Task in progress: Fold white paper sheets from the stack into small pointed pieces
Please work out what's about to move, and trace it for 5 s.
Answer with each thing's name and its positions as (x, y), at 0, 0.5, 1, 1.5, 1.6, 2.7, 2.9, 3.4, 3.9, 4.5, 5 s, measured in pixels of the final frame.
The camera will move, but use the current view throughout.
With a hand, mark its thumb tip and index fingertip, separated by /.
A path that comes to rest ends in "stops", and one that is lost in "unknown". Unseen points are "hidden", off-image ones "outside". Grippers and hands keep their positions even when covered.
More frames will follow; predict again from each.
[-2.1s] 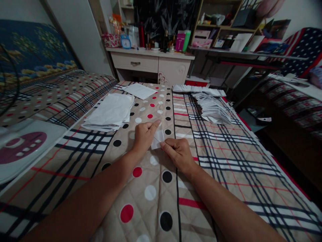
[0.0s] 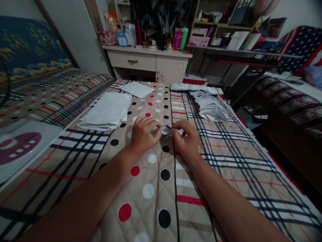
small folded white paper piece: (166, 131) (166, 131) (165, 130) (165, 133) (163, 133) (163, 136) (164, 134) (163, 130) (156, 127) (163, 128) (164, 130)
left hand: (159, 128)/(160, 129) (154, 131)/(161, 132) (160, 137)/(158, 131) (160, 134)/(154, 134) (159, 134)/(157, 128) (161, 133)/(163, 132) (158, 130)/(162, 130) (153, 117)/(156, 128) (171, 136)/(167, 135) (154, 119)/(157, 130) (160, 129)/(157, 123)
right hand: (175, 130)/(172, 130) (180, 129)/(174, 127) (177, 132)/(176, 133) (171, 135)/(175, 136) (171, 136)/(175, 137) (169, 136)/(168, 135) (172, 134)/(169, 132) (175, 127)/(174, 132) (169, 130)/(171, 133) (173, 132)/(175, 133) (172, 131)/(172, 129)

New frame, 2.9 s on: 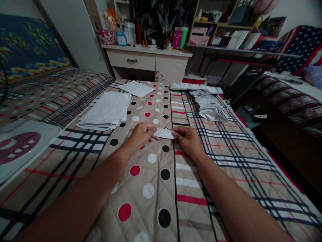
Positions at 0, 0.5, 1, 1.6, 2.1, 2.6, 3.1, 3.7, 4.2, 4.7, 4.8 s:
small folded white paper piece: (164, 134) (163, 130) (156, 126) (163, 128) (164, 130) (165, 132) (171, 134) (212, 115) (210, 112) hidden hidden
left hand: (158, 129)/(161, 129) (153, 116)/(155, 128) (171, 135)/(167, 134) (154, 119)/(157, 130) (160, 128)/(157, 122) (154, 131)/(159, 126) (166, 135)/(167, 134) (164, 134)/(167, 135) (165, 135)/(167, 136) (163, 132)/(165, 132) (156, 127)/(158, 126)
right hand: (172, 133)/(169, 131) (175, 127)/(174, 131) (169, 129)/(171, 132) (173, 131)/(174, 133) (172, 131)/(172, 128) (178, 131)/(175, 130) (180, 131)/(174, 130) (219, 116)/(214, 115) (217, 115)/(215, 113) (173, 131)/(173, 129) (167, 134)/(166, 134)

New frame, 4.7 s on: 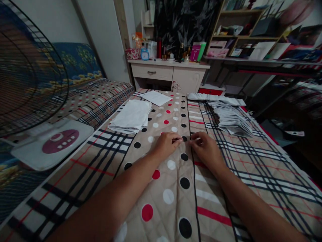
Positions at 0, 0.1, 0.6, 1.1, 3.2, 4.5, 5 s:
creased white paper sheet: (132, 114) (132, 114) (132, 114) (135, 113) (187, 131) (185, 142) (185, 138)
left hand: (182, 141)/(184, 141) (175, 135)/(177, 135) (144, 130)/(137, 115) (142, 124)/(138, 118) (175, 136)/(172, 131) (176, 134)/(175, 133) (177, 135)/(173, 134)
right hand: (192, 141)/(192, 139) (186, 143)/(185, 143) (187, 143)/(186, 143) (187, 143)/(186, 144) (196, 137)/(197, 135) (193, 146)/(203, 147) (200, 136)/(204, 134)

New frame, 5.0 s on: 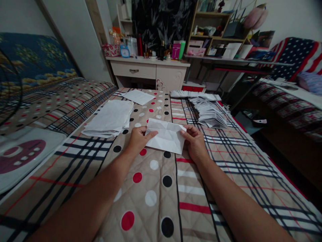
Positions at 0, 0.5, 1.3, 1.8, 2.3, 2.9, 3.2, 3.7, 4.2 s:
creased white paper sheet: (165, 136) (166, 138) (163, 140) (162, 140) (164, 139) (164, 130) (156, 121) (167, 124) (172, 120)
left hand: (158, 133)/(155, 133) (159, 133)/(157, 132) (152, 130)/(151, 123) (172, 151)/(173, 136) (152, 132)/(150, 121) (170, 140)/(163, 138) (164, 130)/(160, 133) (171, 134)/(166, 137) (157, 126)/(158, 137)
right hand: (180, 132)/(184, 129) (180, 132)/(185, 133) (178, 132)/(180, 131) (178, 134)/(178, 134) (178, 133)/(179, 132) (186, 127)/(188, 125) (168, 138)/(171, 139) (169, 137)/(172, 142) (178, 130)/(175, 139)

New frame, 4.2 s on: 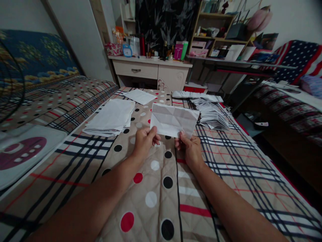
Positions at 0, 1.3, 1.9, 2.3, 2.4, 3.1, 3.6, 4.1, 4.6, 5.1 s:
creased white paper sheet: (174, 121) (174, 129) (167, 137) (161, 140) (163, 137) (164, 131) (164, 133) (166, 130) (167, 131) (164, 129)
left hand: (159, 126)/(159, 137) (159, 131)/(161, 131) (159, 128)/(158, 130) (153, 125)/(151, 121) (149, 122)/(146, 115) (151, 137)/(164, 136) (163, 145)/(161, 144) (161, 141)/(158, 143) (163, 143)/(163, 137) (155, 138)/(161, 138)
right hand: (179, 131)/(176, 140) (194, 126)/(186, 141) (189, 129)/(188, 125) (175, 140)/(169, 137) (179, 139)/(171, 135) (177, 139)/(171, 139) (173, 144)/(172, 144) (171, 140)/(170, 140) (177, 136)/(177, 127) (179, 138)/(174, 134)

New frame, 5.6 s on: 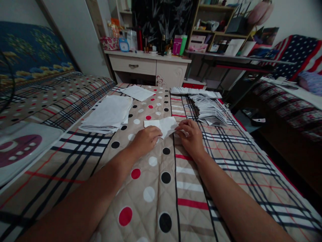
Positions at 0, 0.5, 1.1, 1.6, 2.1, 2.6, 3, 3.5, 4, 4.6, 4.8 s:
creased white paper sheet: (163, 126) (160, 129) (164, 130) (164, 126) (161, 129) (159, 127) (155, 122) (157, 123) (158, 124) (160, 127) (160, 127)
left hand: (157, 135)/(163, 136) (163, 140)/(161, 140) (162, 139)/(163, 138) (162, 133)/(145, 111) (164, 129)/(159, 124) (163, 128)/(160, 122) (159, 124)/(155, 119) (151, 119)/(149, 122) (134, 112)/(135, 119) (164, 137)/(171, 140) (163, 138)/(171, 140)
right hand: (179, 131)/(175, 131) (169, 130)/(169, 128) (168, 131)/(175, 118) (172, 126)/(177, 120) (169, 126)/(174, 121) (175, 122)/(175, 133) (156, 136)/(160, 140) (162, 132)/(168, 139) (162, 133)/(167, 140) (169, 136)/(168, 137) (170, 138)/(168, 137)

